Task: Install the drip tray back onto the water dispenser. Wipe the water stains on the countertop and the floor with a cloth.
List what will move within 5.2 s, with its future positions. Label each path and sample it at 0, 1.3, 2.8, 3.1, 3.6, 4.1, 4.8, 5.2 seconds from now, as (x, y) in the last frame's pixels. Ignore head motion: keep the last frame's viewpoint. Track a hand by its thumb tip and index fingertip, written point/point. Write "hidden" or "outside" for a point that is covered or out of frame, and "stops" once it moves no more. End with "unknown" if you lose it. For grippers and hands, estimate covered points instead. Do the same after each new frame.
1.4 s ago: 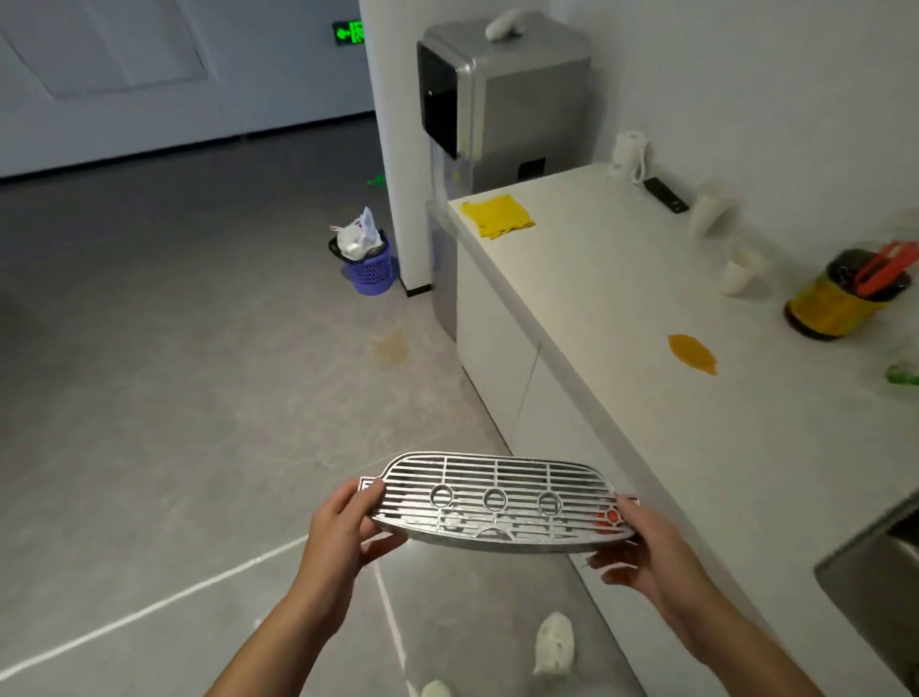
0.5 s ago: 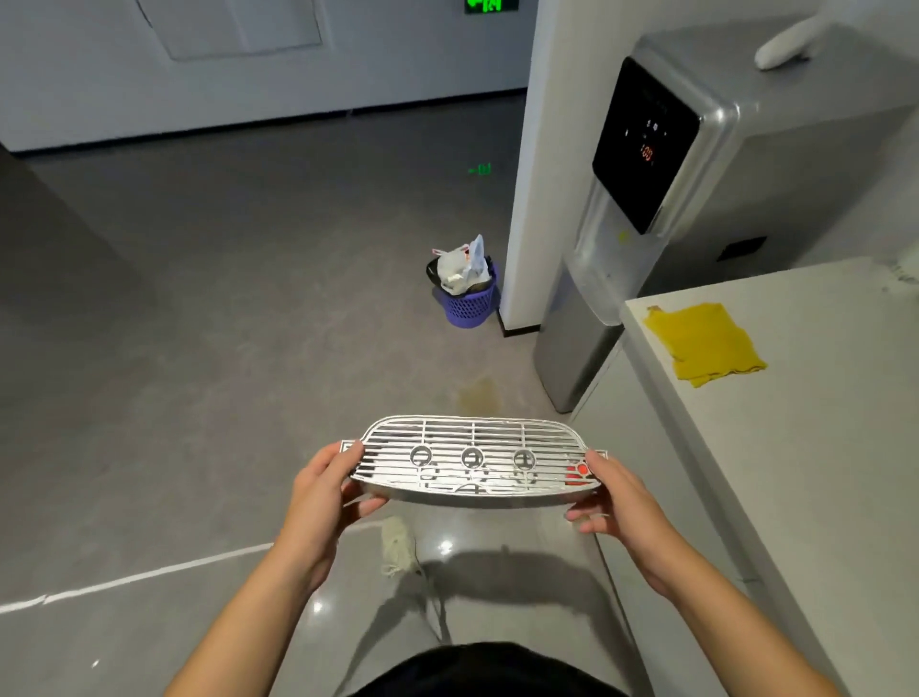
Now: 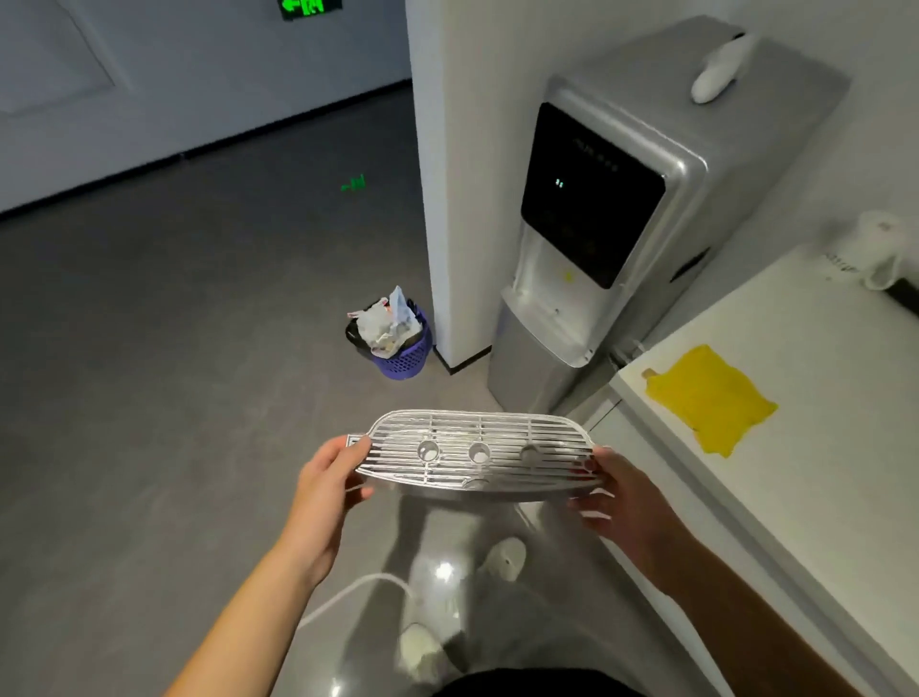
silver slotted drip tray: (478, 453) (537, 323) (544, 322) (544, 322) (544, 322) (544, 322) hidden hidden
yellow cloth: (711, 398) (711, 398) (711, 398) (711, 397) (716, 443) outside outside outside
left hand: (368, 441)/(379, 442) (503, 280)/(501, 281) (502, 276)/(499, 277) (520, 271)/(522, 276) (664, 345)/(675, 346) (918, 539)/outside outside outside
right hand: (592, 455)/(571, 469) (573, 354)/(566, 360) (558, 337)/(559, 334) (675, 347)/(683, 356) (729, 418)/(731, 437) outside outside outside

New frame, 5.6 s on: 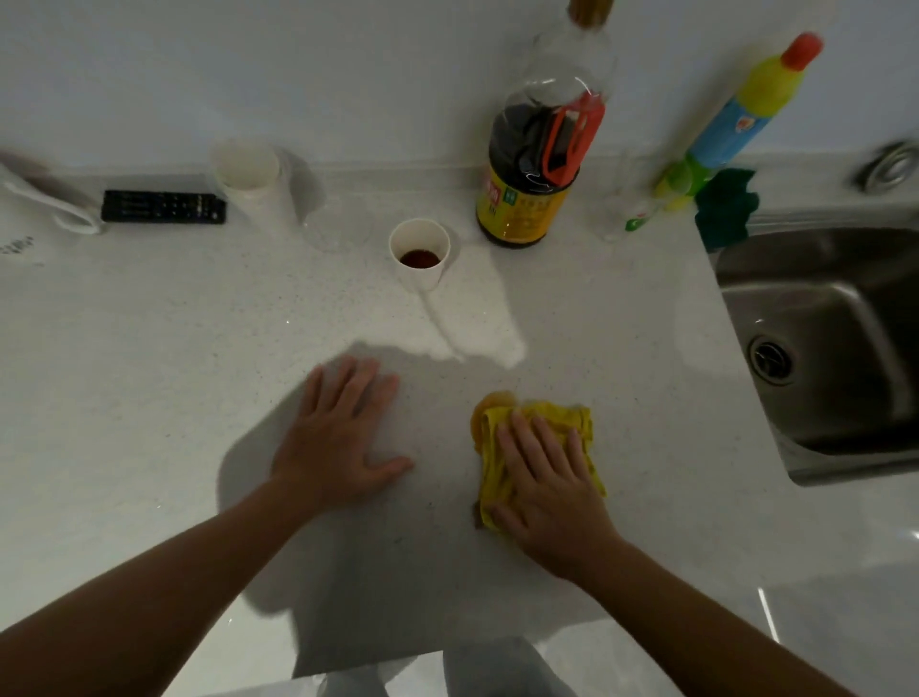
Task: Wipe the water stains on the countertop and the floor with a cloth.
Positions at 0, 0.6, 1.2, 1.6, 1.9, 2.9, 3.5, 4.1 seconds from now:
yellow cloth: (538, 460) (523, 435) (517, 319) (560, 475) (521, 548) (557, 445) (439, 489) (454, 510)
left hand: (411, 457)/(388, 376) (409, 458)/(387, 371) (390, 439)/(387, 372) (382, 440)/(386, 377) (373, 460)/(361, 395) (325, 491)/(308, 419) stops
right hand: (490, 501)/(507, 429) (476, 470)/(490, 401) (478, 346)/(486, 292) (524, 509)/(532, 441) (460, 560)/(513, 501) (505, 465)/(541, 407) (389, 535)/(400, 463) (394, 530)/(436, 470)

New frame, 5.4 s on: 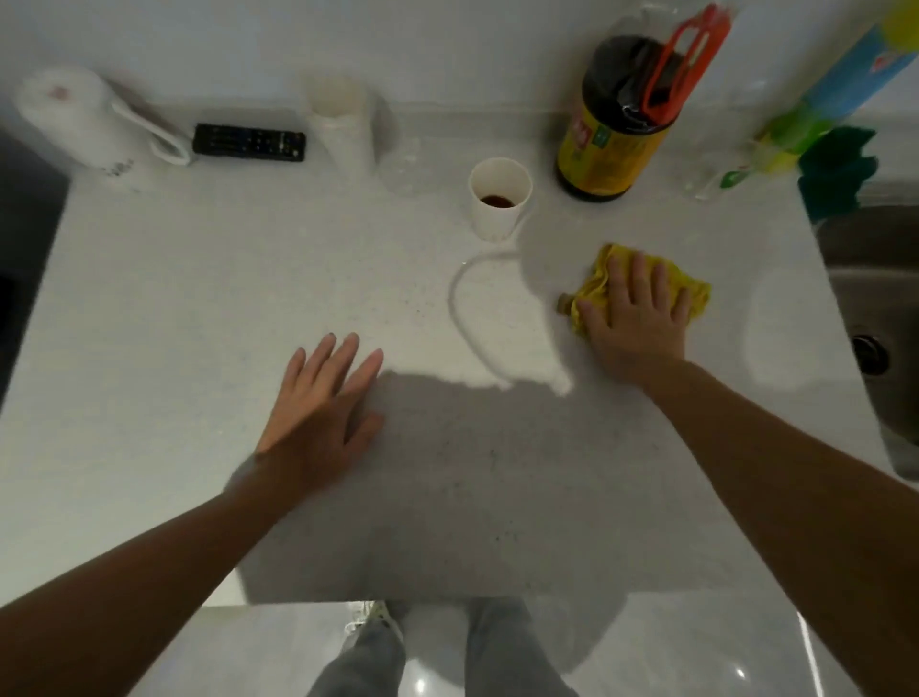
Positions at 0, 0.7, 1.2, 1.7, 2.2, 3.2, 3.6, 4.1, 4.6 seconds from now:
yellow cloth: (636, 292) (409, 343) (189, 511) outside outside (192, 671) (218, 636) (243, 581) (230, 632)
left hand: (374, 411)/(371, 354) (40, 515)/(47, 460) (0, 591)/(8, 538) outside outside (101, 684)/(105, 680) (154, 629)/(152, 604) stops
right hand: (585, 299)/(619, 261) (355, 366)/(396, 311) (139, 557)/(163, 508) outside outside (184, 670)/(199, 661) (215, 635)/(229, 630) (232, 588)/(241, 559) (211, 647)/(229, 615)

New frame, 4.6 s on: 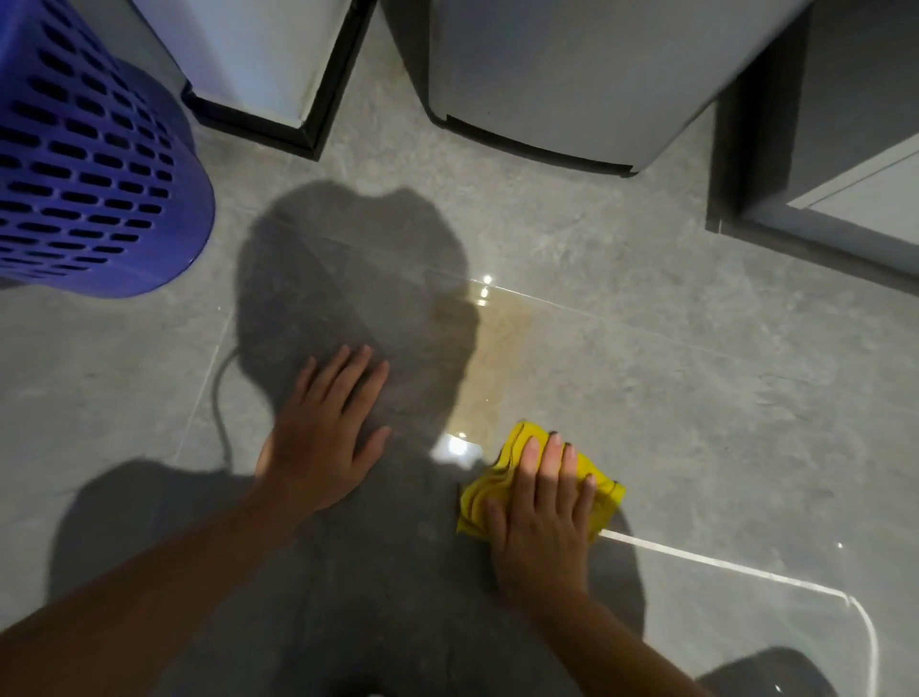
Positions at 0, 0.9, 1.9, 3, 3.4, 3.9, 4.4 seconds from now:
yellow cloth: (538, 486) (538, 459) (454, 483) (542, 505) (576, 289) (559, 514) (571, 347)
left hand: (382, 421)/(377, 360) (303, 494)/(265, 362) (302, 498)/(271, 361) (302, 495)/(268, 359) (304, 492)/(269, 359) (304, 502)/(272, 361) (311, 503)/(277, 387)
right hand: (492, 507)/(531, 451) (502, 492)/(509, 427) (398, 507)/(440, 445) (502, 536)/(523, 474) (534, 292)/(567, 252) (519, 543)/(531, 479) (525, 357)/(555, 306)

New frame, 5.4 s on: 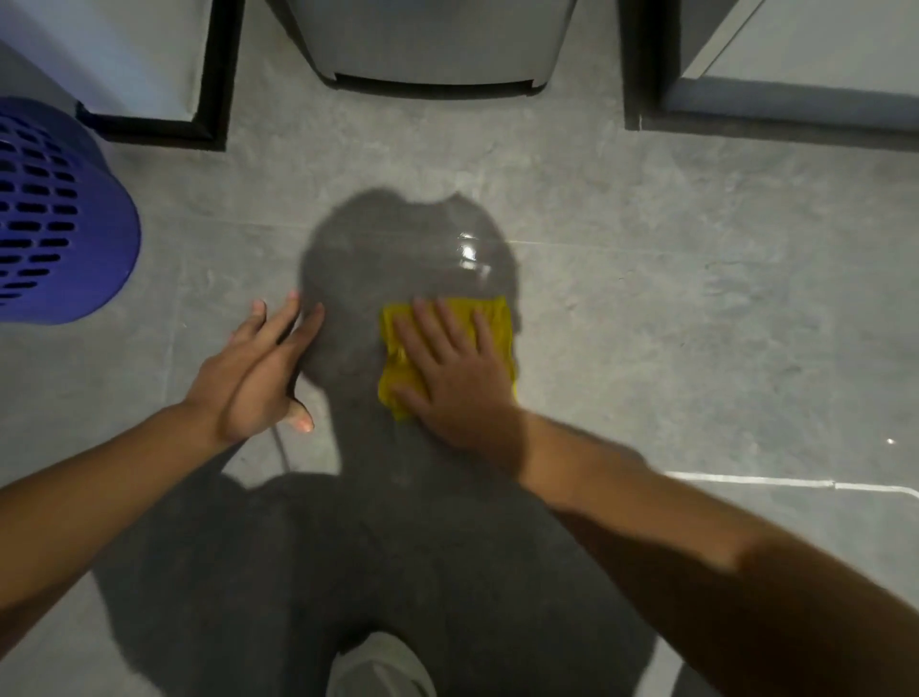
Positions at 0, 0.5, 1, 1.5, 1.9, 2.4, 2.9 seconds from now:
yellow cloth: (447, 355) (656, 489) hidden hidden hidden hidden hidden
left hand: (316, 434)/(315, 302) (348, 442)/(360, 394) unknown
right hand: (402, 391)/(407, 326) (663, 508)/(657, 469) unknown

